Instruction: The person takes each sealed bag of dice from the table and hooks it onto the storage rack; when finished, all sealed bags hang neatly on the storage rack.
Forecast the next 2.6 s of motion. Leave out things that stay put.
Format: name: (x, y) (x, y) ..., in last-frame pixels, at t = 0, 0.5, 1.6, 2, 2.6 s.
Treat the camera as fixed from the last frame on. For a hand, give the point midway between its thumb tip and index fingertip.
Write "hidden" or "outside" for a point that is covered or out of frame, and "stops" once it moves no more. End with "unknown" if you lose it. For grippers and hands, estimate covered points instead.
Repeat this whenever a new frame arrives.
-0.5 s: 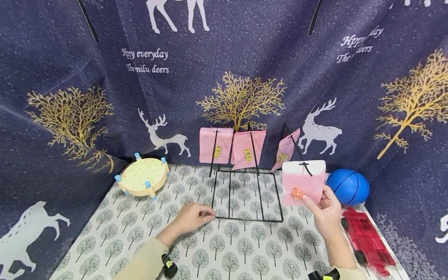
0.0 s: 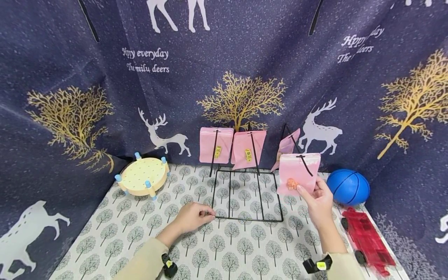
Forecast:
pink sealed bag with orange dice: (299, 174) (294, 163) (287, 150) stops
right hand: (301, 182) (297, 172) (291, 158) (290, 159) (290, 168)

